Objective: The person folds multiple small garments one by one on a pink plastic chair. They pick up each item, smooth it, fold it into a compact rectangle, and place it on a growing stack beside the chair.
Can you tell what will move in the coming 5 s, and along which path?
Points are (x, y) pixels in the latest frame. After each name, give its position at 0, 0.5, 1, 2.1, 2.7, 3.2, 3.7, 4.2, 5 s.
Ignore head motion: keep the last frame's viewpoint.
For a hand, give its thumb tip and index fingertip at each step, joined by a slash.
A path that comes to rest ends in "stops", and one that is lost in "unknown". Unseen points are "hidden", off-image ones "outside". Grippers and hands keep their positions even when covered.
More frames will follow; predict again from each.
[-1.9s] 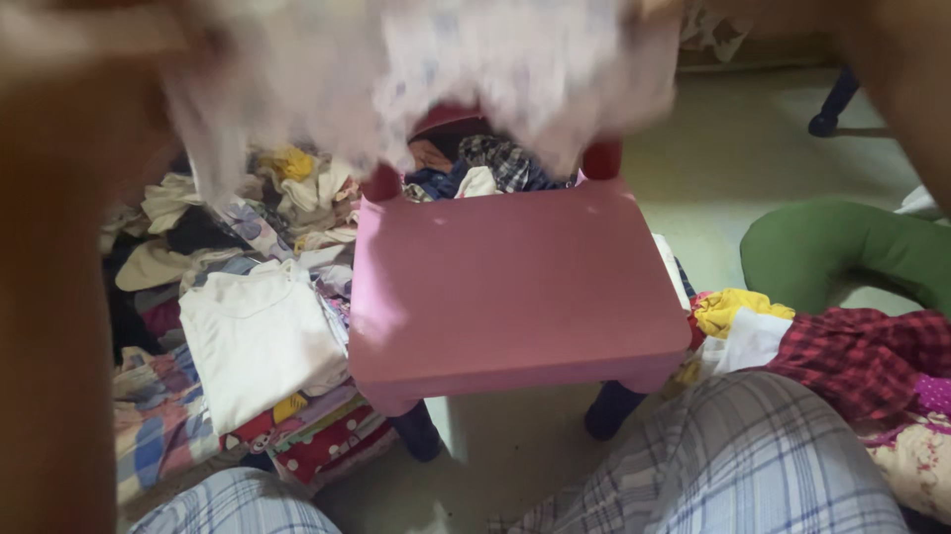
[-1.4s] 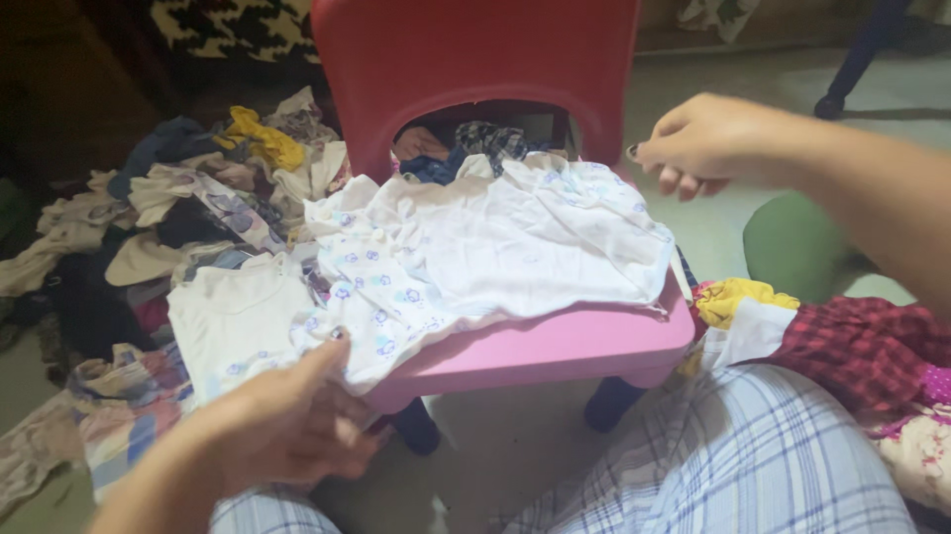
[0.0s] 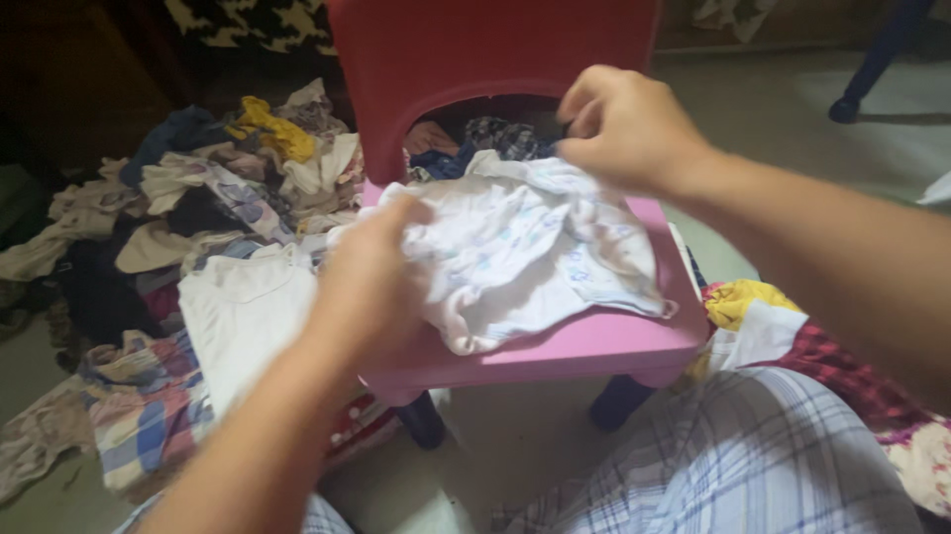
white baby garment with blue print: (513, 252) (458, 282) (449, 300) (509, 248) (524, 239) (496, 214) (680, 115) (694, 249) hidden
left hand: (420, 266)/(428, 218) (301, 277)/(321, 251) (287, 242)/(287, 210) (455, 295)/(478, 274) (439, 259)/(442, 233) (461, 220)/(424, 205) (486, 216)/(473, 178) (483, 234)/(474, 208) (424, 218)/(423, 209)
right hand: (564, 155)/(567, 120) (481, 287)/(437, 244) (438, 260)/(442, 237) (571, 374)/(586, 277) (586, 182)/(567, 189) (500, 166)/(515, 197) (720, 79)/(695, 75) (688, 243)/(687, 246) (434, 180)/(443, 161)

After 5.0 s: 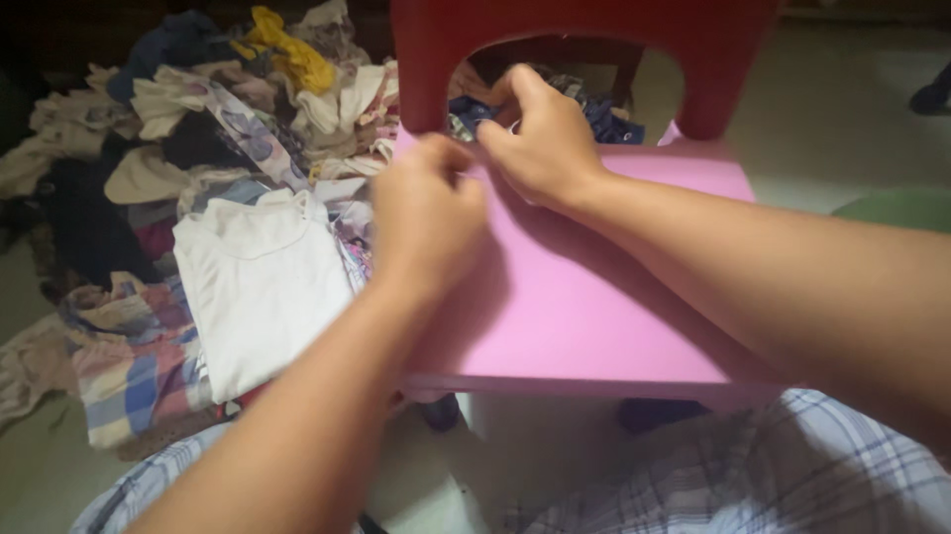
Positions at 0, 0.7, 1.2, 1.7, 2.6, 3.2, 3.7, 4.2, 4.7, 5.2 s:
white dress with pink hearts: hidden (377, 168) (315, 103) (502, 37) (528, 233) (536, 191) (630, 189) (547, 99) (599, 283) (606, 292)
lavender butterfly-print garment: (256, 138) (256, 138) (270, 98) (289, 50) (305, 214) (258, 173) stops
left hand: (470, 174)/(469, 162) (345, 208)/(345, 194) (257, 52)/(251, 29) (357, 97)/(338, 84) (387, 244)/(354, 263) (418, 226)/(358, 167) (558, 227)/(541, 164) (352, 8)/outside (362, 323)/(360, 301) (472, 391)/(498, 332)
right hand: (485, 125)/(497, 102) (458, 147)/(490, 166) (445, 111)/(463, 126) (609, 7)/(555, 11) (462, 135)/(455, 114) (440, 12)/(421, 41) (632, 55)/(579, 69) (616, 68)/(602, 67) (747, 231)/(738, 208) (726, 252)/(698, 243)

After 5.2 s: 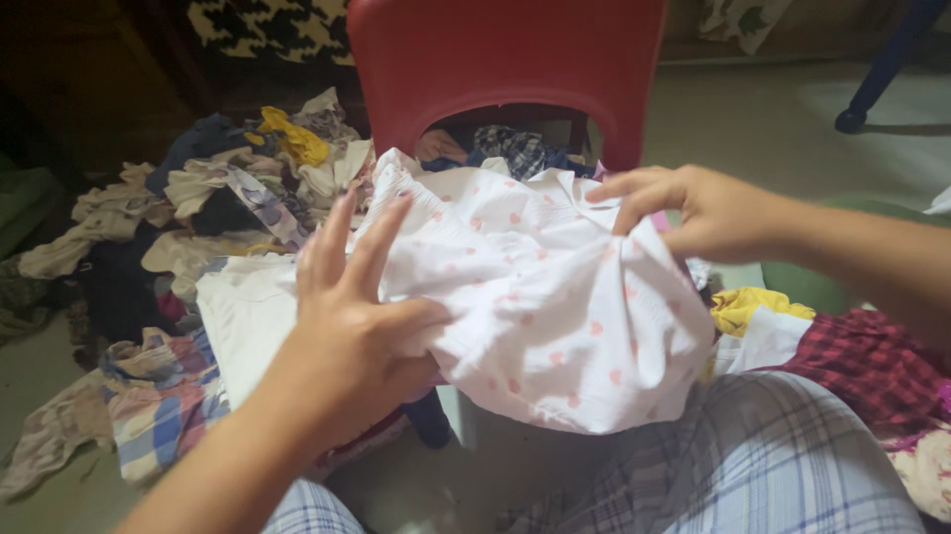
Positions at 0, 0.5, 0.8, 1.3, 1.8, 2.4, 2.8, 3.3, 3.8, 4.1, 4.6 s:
white dress with pink hearts: (542, 289) (522, 242) (534, 263) (513, 252) (484, 263) (522, 254) (513, 234) (530, 257) (563, 255) (549, 232) (462, 252)
left hand: (431, 364)/(443, 311) (477, 240)/(446, 248) (423, 319)/(427, 318) (409, 267)/(378, 286) (403, 186)/(362, 183) (435, 185)/(419, 152) (368, 215)/(361, 191) (378, 235)/(385, 212) (531, 279)/(520, 242) (474, 173)/(487, 176) (390, 235)/(358, 190)
right hand: (632, 250)/(612, 245) (574, 287)/(569, 234) (649, 202)/(621, 197) (617, 239)/(610, 231) (516, 258)/(488, 213) (543, 158)/(524, 137) (607, 142)/(590, 130) (616, 193)/(662, 214) (628, 209)/(642, 195) (574, 136)/(574, 142) (526, 152)/(524, 155)

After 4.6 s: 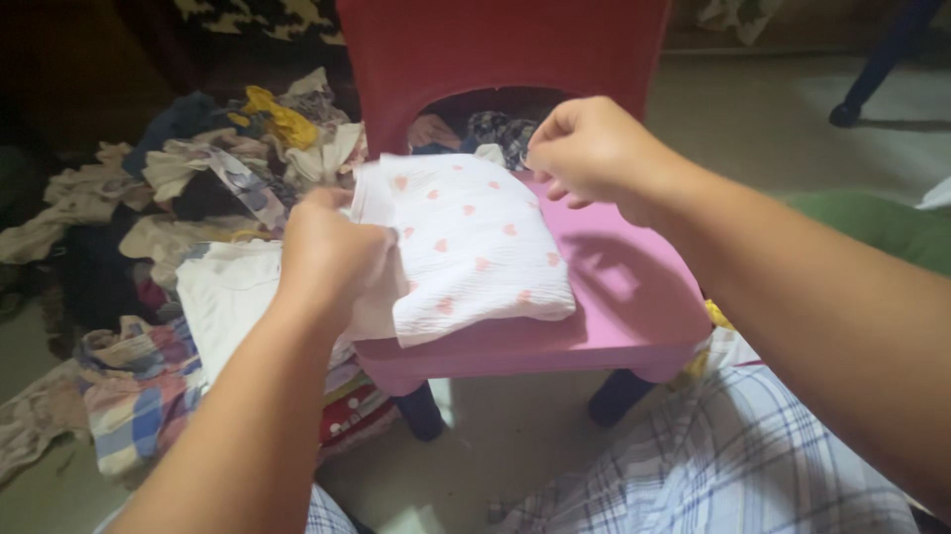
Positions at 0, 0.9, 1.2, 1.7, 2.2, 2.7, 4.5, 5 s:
white dress with pink hearts: (461, 245) (490, 255) (327, 234) (98, 345) (149, 381) (142, 387) (109, 373) (109, 373)
small plain white camisole: hidden hidden hidden hidden hidden hidden (404, 148) (495, 221)
left hand: (387, 227)/(354, 179) (452, 216)/(420, 187) (269, 214)/(313, 201) (79, 357)/(98, 338) (126, 410)/(61, 405) (213, 369)/(186, 341) outside/(349, 22) (432, 133)/(439, 142)
right hand: (530, 142)/(528, 145) (481, 194)/(455, 200) (363, 175)/(320, 178) (292, 181)/(291, 187) (369, 174)/(364, 180) (378, 172)/(371, 173) (424, 120)/(399, 119) (548, 61)/(479, 100)

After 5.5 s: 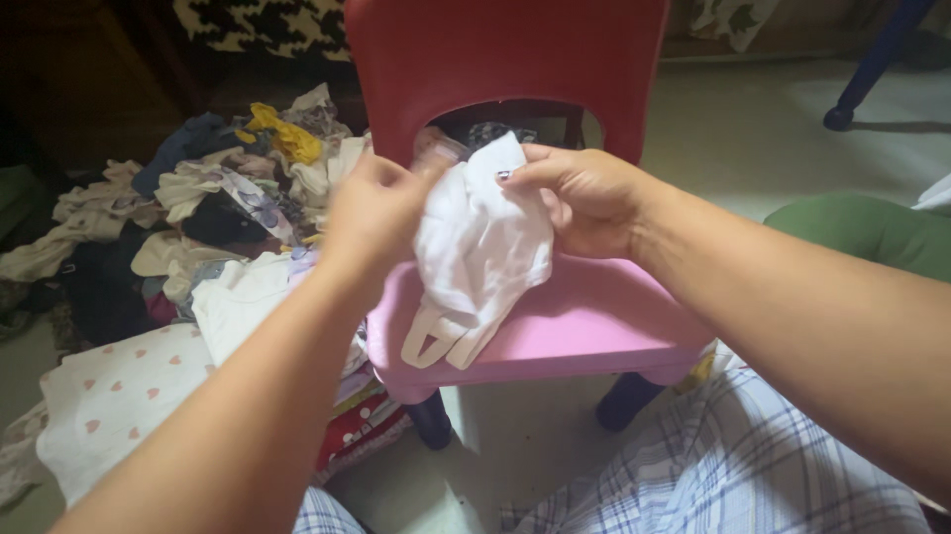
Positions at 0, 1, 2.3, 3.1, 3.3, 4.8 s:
small plain white camisole: (478, 245) (467, 140) (449, 186) (692, 216) (689, 225) (692, 227)
left hand: (443, 178)/(413, 191) (336, 133)/(327, 89) (474, 151)/(459, 130) (550, 256)/(534, 213) (557, 259)/(540, 216) (518, 184)/(491, 147)
right hand: (504, 183)/(482, 172) (596, 101)/(584, 61) (560, 127)/(537, 190) (701, 205)/(703, 200) (681, 244)/(675, 252) (527, 190)/(542, 149)

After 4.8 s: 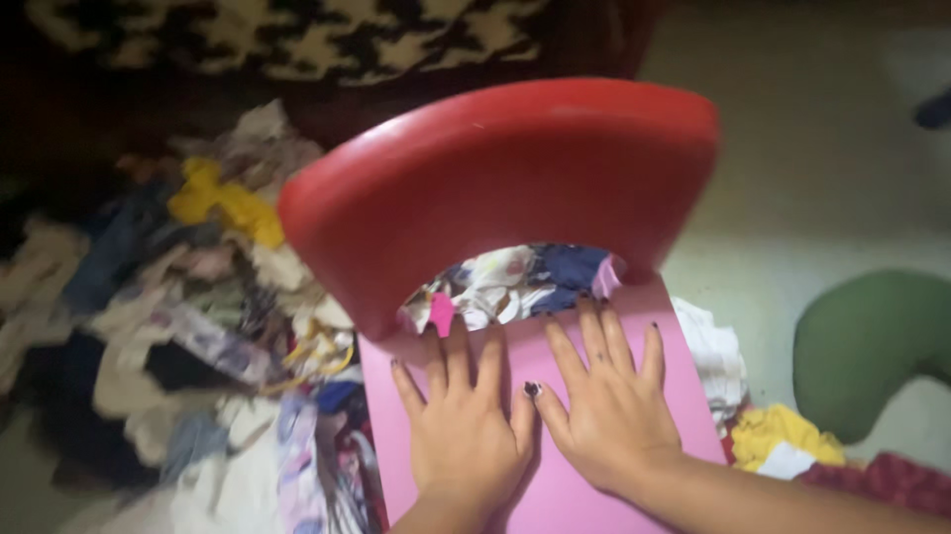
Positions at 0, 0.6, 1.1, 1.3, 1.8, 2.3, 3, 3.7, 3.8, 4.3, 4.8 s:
lavender butterfly-print garment: (290, 408) (290, 408) (290, 408) (290, 408) (290, 408) (290, 408) (290, 408) (290, 408) (290, 408) (290, 408) (257, 407)
left hand: (525, 391)/(487, 322) (539, 402)/(501, 335) (550, 407)/(509, 340) (546, 408)/(505, 339) (523, 407)/(482, 339) (540, 529)/(465, 425) outside/(490, 466) outside/(465, 459) (484, 510)/(444, 454) (211, 382)/(192, 363) (166, 362)/(161, 343)
right hand: (535, 389)/(551, 315) (579, 422)/(563, 332) (608, 433)/(568, 338) (601, 428)/(563, 335) (575, 421)/(548, 335) (586, 483)/(578, 356) (604, 510)/(582, 409) (539, 435)/(543, 398) (502, 424)/(497, 387) (436, 448)/(434, 361) (434, 446)/(430, 359)

